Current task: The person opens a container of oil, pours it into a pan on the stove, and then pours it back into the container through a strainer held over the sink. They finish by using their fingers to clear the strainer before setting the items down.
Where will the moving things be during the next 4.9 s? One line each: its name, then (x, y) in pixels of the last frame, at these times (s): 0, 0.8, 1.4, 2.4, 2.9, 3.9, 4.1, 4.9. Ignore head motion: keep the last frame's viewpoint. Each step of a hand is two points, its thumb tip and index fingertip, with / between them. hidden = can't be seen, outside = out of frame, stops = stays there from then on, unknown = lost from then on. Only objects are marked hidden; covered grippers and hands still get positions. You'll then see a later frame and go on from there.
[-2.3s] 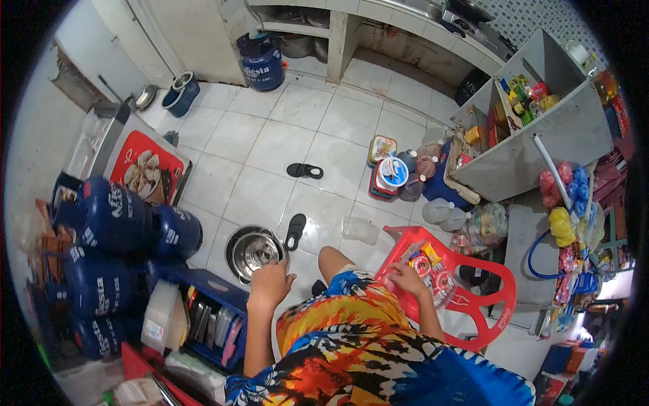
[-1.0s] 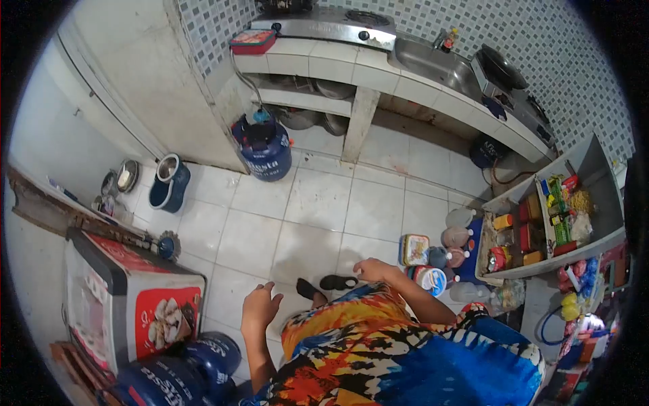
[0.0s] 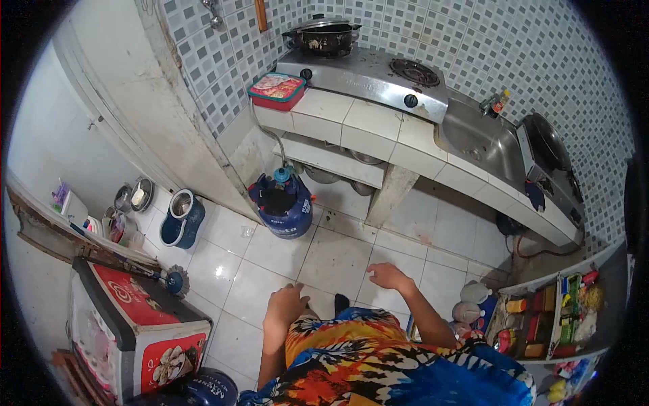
left hand: (308, 298)/(301, 286) (303, 259)/(302, 251) (290, 258)/(288, 250) (290, 260)/(287, 251) (291, 258)/(289, 249) (333, 104)/(338, 92) (354, 79)/(357, 69) (309, 66)/(310, 64)
right hand: (371, 278)/(370, 270) (355, 278)/(356, 271) (343, 284)/(344, 277) (338, 285)/(340, 278) (338, 283)/(340, 277) (363, 105)/(360, 105) (373, 74)/(367, 74) (307, 17)/(309, 16)

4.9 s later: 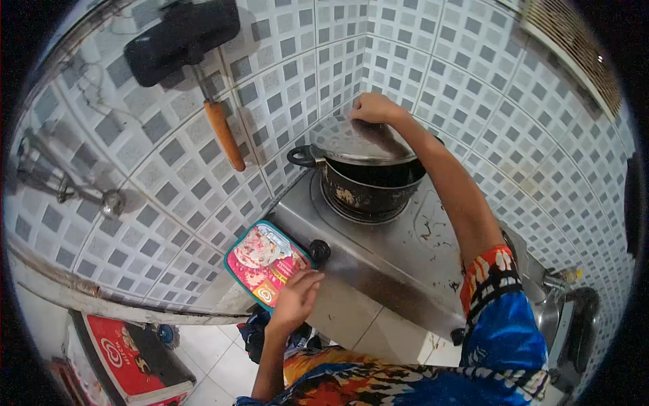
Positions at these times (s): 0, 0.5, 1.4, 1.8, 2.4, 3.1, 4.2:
steel pot lid with black knob: (365, 138) (457, 140) (459, 247) stops
left hand: (316, 286)/(321, 275) (289, 159)/(289, 158) (296, 155)/(297, 146) (296, 152)/(296, 140) (287, 168)/(277, 158) (275, 209)/(267, 192) (276, 227)/(270, 210)
right hand: (348, 114)/(353, 105) (472, 108)/(472, 106) (465, 235)/(469, 229) (465, 230)/(467, 223) (385, 153)/(372, 148) (384, 168)/(388, 170) (434, 149)/(411, 152)

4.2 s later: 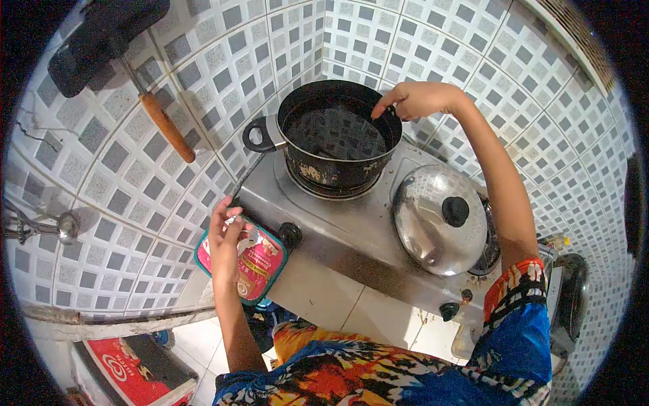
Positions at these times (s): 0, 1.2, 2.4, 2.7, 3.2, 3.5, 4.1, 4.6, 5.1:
teal container lid with pink label: (244, 259) (244, 259) (244, 259) (240, 256) (230, 247) (226, 240) (225, 240) (225, 238) (269, 242)
left hand: (237, 217)/(230, 199) (217, 282)/(207, 259) (250, 317)/(238, 297) (248, 316)/(237, 294) (247, 315)/(240, 292) (245, 311)/(238, 289) (242, 307)/(238, 289) (241, 298)/(225, 280) (234, 319)/(218, 298)
right hand: (407, 115)/(381, 119) (420, 175)/(390, 143) (330, 333)/(327, 325) (251, 319)/(235, 298) (246, 303)/(239, 283) (244, 290)/(235, 273) (245, 290)/(236, 273) (242, 287)/(234, 268) (281, 267)/(278, 249)

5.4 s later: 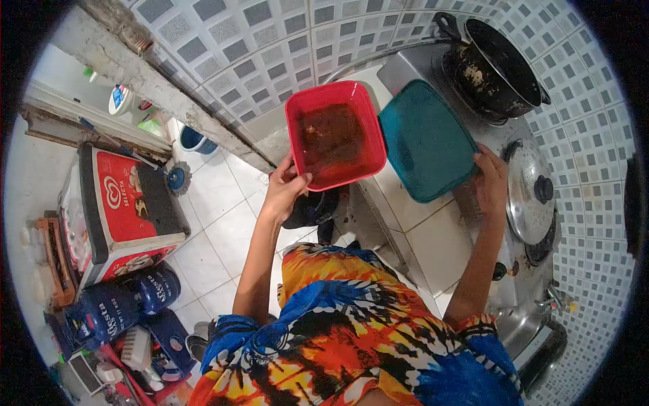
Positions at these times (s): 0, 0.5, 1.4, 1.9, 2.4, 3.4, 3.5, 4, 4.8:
red plastic container: (335, 135) (345, 154) (348, 151) (358, 132) (360, 121) (365, 121) stops
teal container lid with pink label: (428, 140) (432, 162) (435, 176) (407, 120) (366, 110) stops
left hand: (311, 176)/(298, 146) (307, 207)/(292, 161) (310, 197)/(299, 157) (337, 166)/(324, 139) (329, 135)/(337, 130) (352, 135)/(343, 125) (351, 134)/(343, 124) (351, 138)/(337, 128) (351, 136)/(337, 128)
right hand: (476, 155)/(471, 144) (478, 176)/(470, 167) (482, 193)/(475, 181) (421, 173)/(427, 151) (352, 159)/(353, 137) (341, 83)/(354, 45) (334, 109)/(339, 79) (355, 95)/(364, 64) (411, 172)/(414, 155)

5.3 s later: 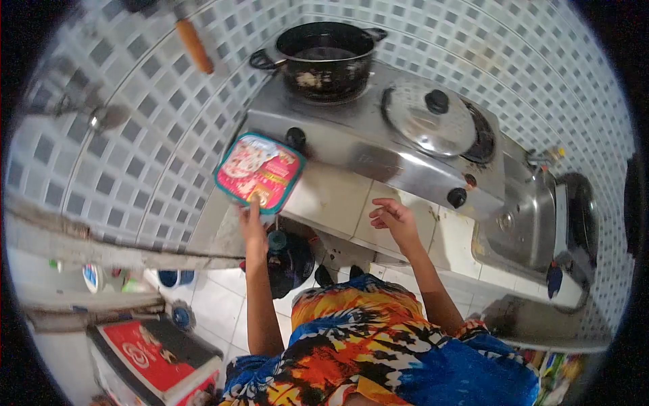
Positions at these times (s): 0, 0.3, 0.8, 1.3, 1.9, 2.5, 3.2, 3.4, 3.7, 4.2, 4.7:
large dark frying pan: (581, 215) (581, 215) (581, 215) (581, 215) (581, 215) (579, 218) (575, 228) (578, 230) (579, 230) (581, 229) (584, 226)
left hand: (255, 198)/(247, 200) (338, 196)/(325, 173) (480, 254)/(490, 241) (534, 270)/(541, 262) (563, 252)/(569, 248) (571, 255)/(577, 248) (585, 226)/(582, 217) stops
right hand: (382, 212)/(374, 203) (421, 226)/(417, 216) (507, 288)/(507, 281) (549, 300)/(551, 293) (588, 269)/(588, 274) (594, 256)/(591, 258) (598, 258)/(595, 255) (600, 257)/(597, 252) (599, 251)/(598, 249) stops

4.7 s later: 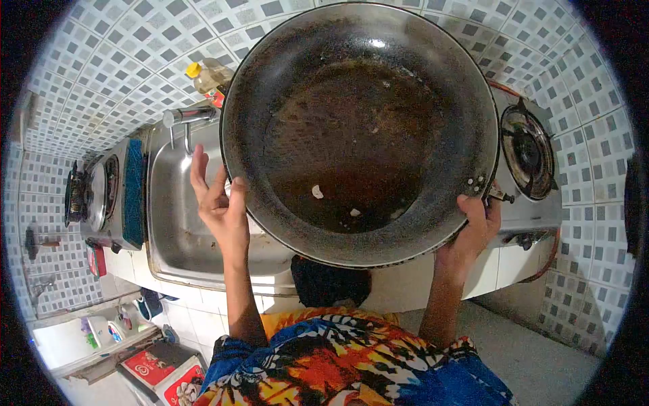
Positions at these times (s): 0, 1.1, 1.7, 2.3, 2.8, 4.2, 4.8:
large dark frying pan: (360, 135) (359, 133) (369, 132) (377, 133) (370, 127) stops
left hand: (239, 180)/(229, 155) (237, 180)/(228, 151) (251, 173)/(244, 147) (265, 165)/(259, 144) (214, 216)/(213, 196) (281, 226)/(262, 208) (293, 227)/(272, 207)
right hand: (462, 198)/(480, 169) (466, 197)/(481, 169) (471, 198)/(484, 175) (476, 185)/(485, 165) (472, 265)/(506, 248) (481, 116)/(475, 84) (432, 109)/(410, 99)

